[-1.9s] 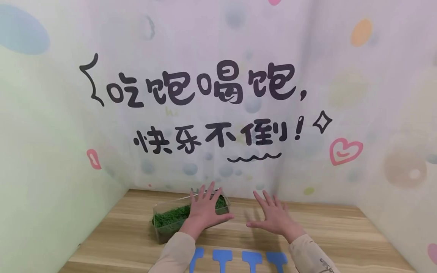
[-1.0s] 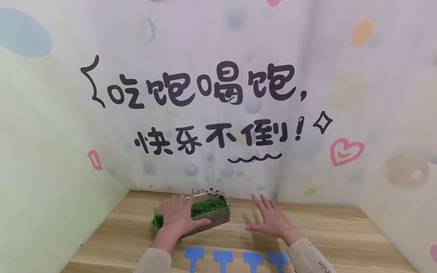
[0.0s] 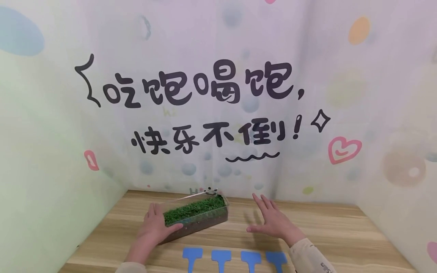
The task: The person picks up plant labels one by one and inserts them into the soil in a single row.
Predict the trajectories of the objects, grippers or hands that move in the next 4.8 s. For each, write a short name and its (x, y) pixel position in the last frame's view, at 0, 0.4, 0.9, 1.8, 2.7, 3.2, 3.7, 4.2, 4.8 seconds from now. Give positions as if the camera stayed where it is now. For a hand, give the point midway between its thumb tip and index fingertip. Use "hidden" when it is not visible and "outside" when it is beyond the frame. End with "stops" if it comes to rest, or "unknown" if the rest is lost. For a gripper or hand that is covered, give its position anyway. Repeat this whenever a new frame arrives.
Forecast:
clear planter box with green grass: (190, 217) (191, 217) (195, 217) (220, 217) (232, 219) (236, 224) stops
left hand: (170, 214) (165, 215) (168, 216) (191, 210) (205, 206) (209, 209) (203, 204) stops

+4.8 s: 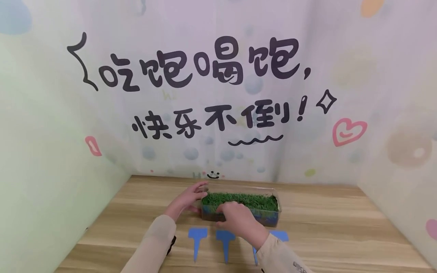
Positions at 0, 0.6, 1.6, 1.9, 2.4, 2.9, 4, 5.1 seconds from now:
blue T-shaped plant label: (197, 237) (197, 237) (197, 237) (197, 237) (197, 237) (198, 235) (203, 221) (218, 183)
right hand: (214, 221) (213, 237) (212, 238) (212, 240) (204, 243) (201, 241) (205, 228) (217, 185)

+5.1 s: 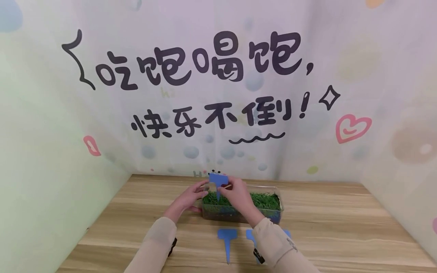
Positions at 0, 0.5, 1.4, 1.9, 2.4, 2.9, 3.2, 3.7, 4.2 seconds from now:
blue T-shaped plant label: (218, 183) (218, 186) (216, 195) stops
right hand: (217, 184) (217, 186) (217, 196) (217, 194) (215, 194) (219, 190) (223, 187) (227, 189) (227, 204)

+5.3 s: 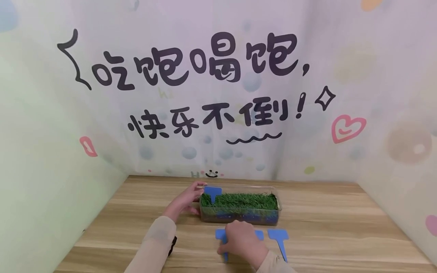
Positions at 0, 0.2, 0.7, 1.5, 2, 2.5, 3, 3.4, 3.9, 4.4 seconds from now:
blue T-shaped plant label: (224, 239) (219, 238) (218, 236) (229, 177) (228, 183) (230, 194) (231, 195) (229, 195) (219, 197) (218, 197)
right hand: (224, 247) (225, 245) (222, 244) (225, 185) (227, 189) (229, 195) (229, 196) (228, 193) (231, 190) (222, 195)

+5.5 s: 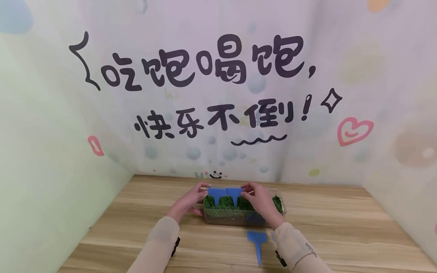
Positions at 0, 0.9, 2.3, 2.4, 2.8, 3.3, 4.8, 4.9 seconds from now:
blue T-shaped plant label: (257, 241) (257, 241) (257, 241) (257, 241) (257, 241) (257, 241) (256, 216) (258, 207)
right hand: (240, 192) (252, 192) (260, 207) (259, 209) (258, 217) (260, 241) (255, 225) (255, 217)

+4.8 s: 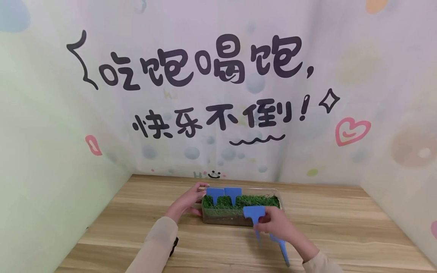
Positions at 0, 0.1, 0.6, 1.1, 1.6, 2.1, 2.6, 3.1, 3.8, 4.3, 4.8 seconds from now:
blue T-shaped plant label: (255, 215) (256, 206) (255, 186) (250, 196) stops
right hand: (253, 225) (254, 217) (254, 189) (251, 197) (252, 198) (252, 194) (254, 192) (256, 192) (270, 198) (278, 229) (285, 244)

